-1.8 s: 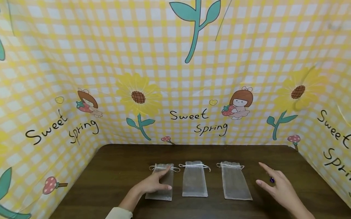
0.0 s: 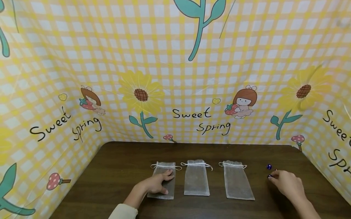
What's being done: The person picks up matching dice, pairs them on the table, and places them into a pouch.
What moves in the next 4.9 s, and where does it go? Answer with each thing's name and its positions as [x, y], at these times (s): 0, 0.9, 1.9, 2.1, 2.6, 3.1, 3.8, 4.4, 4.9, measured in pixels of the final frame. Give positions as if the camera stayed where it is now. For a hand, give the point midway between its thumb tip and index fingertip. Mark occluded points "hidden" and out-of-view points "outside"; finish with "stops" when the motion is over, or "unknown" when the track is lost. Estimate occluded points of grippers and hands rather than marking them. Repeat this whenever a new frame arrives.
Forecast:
blue die: [270, 176] [218, 197] [215, 207] stops
blue die: [269, 166] [269, 166] [269, 166] [269, 166] [269, 166] [268, 166] [268, 165] [250, 162] [236, 177]
right hand: [261, 175] [211, 196] [215, 182] [226, 170] [251, 161] [260, 163] [260, 165] [242, 163] [229, 177]

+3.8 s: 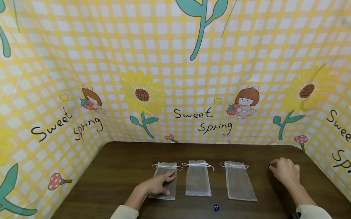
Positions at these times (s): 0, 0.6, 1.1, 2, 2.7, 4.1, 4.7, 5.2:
sheer white drawstring pouch: [165, 181] [165, 181] [165, 181] [165, 181] [165, 181] [167, 174] [175, 167] [195, 176]
blue die: [270, 166] [252, 163] [238, 178] [224, 205] [224, 208] stops
right hand: [262, 165] [244, 164] [231, 178] [217, 203] [216, 207] [220, 197] [214, 185] [208, 174]

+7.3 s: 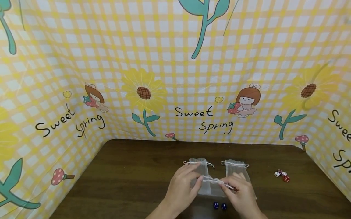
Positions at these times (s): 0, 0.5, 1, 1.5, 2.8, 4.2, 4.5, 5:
sheer white drawstring pouch: [211, 187] [208, 186] [198, 186] [196, 185] [198, 186] [196, 182] [194, 179] [193, 180]
blue die: [224, 206] [224, 206] [224, 206] [224, 206] [225, 190] [194, 189] [193, 186] [192, 186]
left hand: [196, 177] [193, 179] [187, 174] [187, 173] [188, 174] [185, 172] [183, 169] [182, 169]
right hand: [211, 182] [212, 181] [212, 192] [217, 203] [218, 190] [201, 174] [205, 179] [207, 190]

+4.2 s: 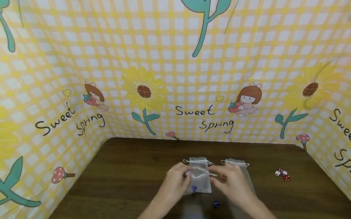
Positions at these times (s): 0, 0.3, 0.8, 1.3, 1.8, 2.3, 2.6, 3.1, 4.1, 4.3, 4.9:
blue die: [216, 204] [216, 204] [216, 204] [216, 205] [216, 204] [218, 197] [221, 188] [215, 165] [198, 189] [196, 191] [196, 188]
right hand: [201, 173] [205, 179] [208, 189] [208, 197] [209, 202] [211, 196] [213, 186] [208, 167] [195, 171] [196, 170] [217, 155]

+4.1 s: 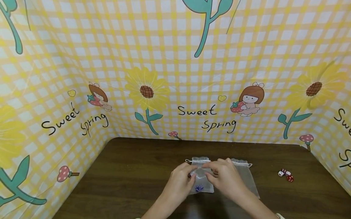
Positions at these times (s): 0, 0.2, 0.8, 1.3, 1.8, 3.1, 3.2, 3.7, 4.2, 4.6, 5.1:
sheer white drawstring pouch: [200, 182] [199, 184] [199, 182] [199, 181] [200, 181] [207, 176] [206, 176] [202, 176] [197, 178] [180, 179] [164, 177]
blue die: [201, 188] [198, 190] [198, 187] [199, 186] [199, 187] [213, 185] [212, 185] [210, 184] [204, 186] [187, 187] [171, 186]
blue die: [197, 189] [196, 192] [196, 189] [196, 188] [197, 189] [209, 185] [208, 185] [206, 185] [201, 187] [184, 188] [168, 186]
left hand: [191, 170] [191, 170] [189, 169] [189, 167] [190, 168] [183, 168] [182, 168] [176, 168] [168, 166] [153, 165] [137, 160]
right hand: [197, 170] [198, 170] [220, 155] [213, 168] [208, 173] [223, 163] [224, 162] [229, 163] [224, 165] [206, 171] [188, 171]

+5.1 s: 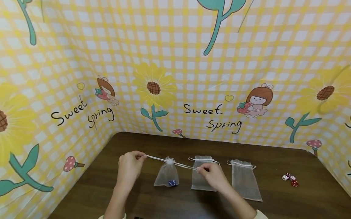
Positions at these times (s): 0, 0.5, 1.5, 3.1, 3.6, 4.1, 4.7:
sheer white drawstring pouch: [167, 174] [168, 167] stops
red die: [295, 183] [295, 183] [295, 183] hidden [294, 181] [290, 178] [242, 180]
left hand: [141, 156] [145, 153] [157, 160] [202, 178] stops
right hand: [192, 169] [186, 161] [173, 170] [282, 172] [284, 180] [280, 177] [236, 181]

